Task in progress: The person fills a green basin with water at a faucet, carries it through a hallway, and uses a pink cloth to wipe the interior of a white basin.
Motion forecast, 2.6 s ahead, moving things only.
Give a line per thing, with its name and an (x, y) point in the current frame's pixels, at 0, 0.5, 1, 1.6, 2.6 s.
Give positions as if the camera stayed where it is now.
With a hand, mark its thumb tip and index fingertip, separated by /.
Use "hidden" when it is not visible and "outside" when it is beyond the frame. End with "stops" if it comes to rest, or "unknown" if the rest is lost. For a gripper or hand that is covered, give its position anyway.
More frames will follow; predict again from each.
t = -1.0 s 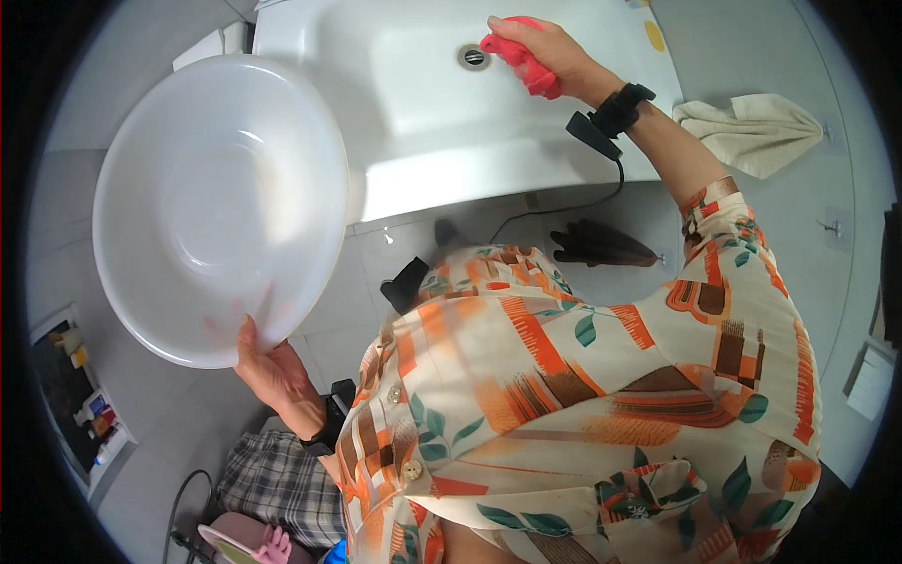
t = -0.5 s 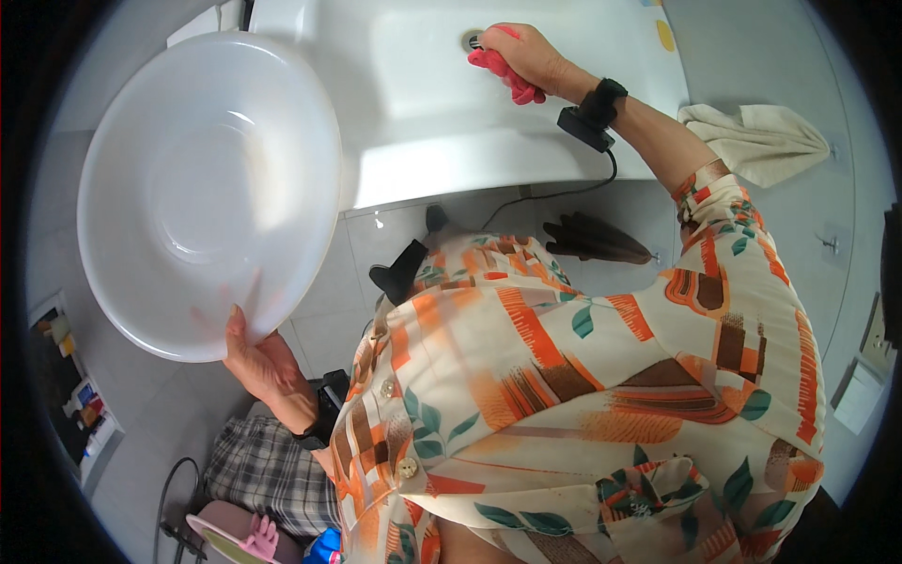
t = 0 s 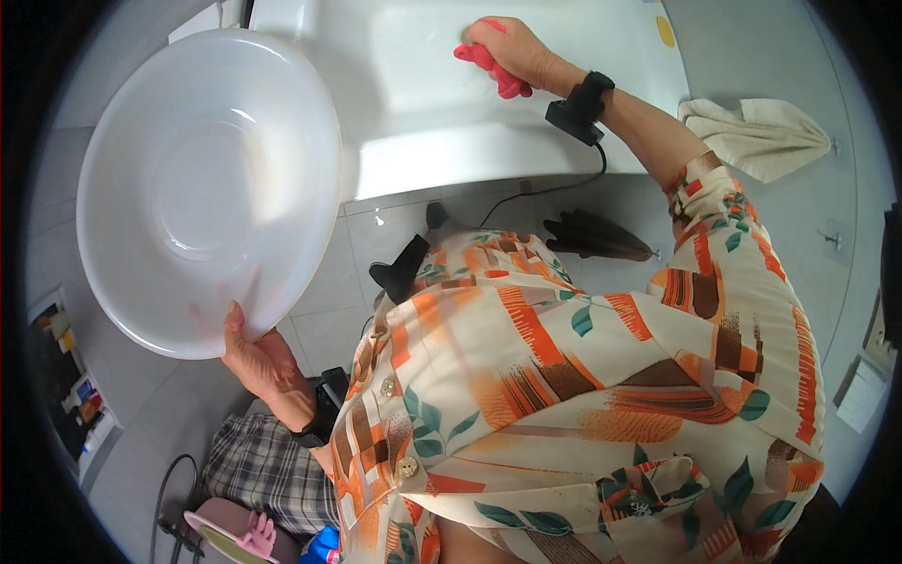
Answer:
pink cloth: (493, 63) (529, 21) (551, 58) (546, 60) (506, 52)
right hand: (470, 40)/(475, 52) (528, 13)/(502, 1) (550, 30)/(536, 45) (537, 37)/(521, 16) (486, 25)/(488, 41)

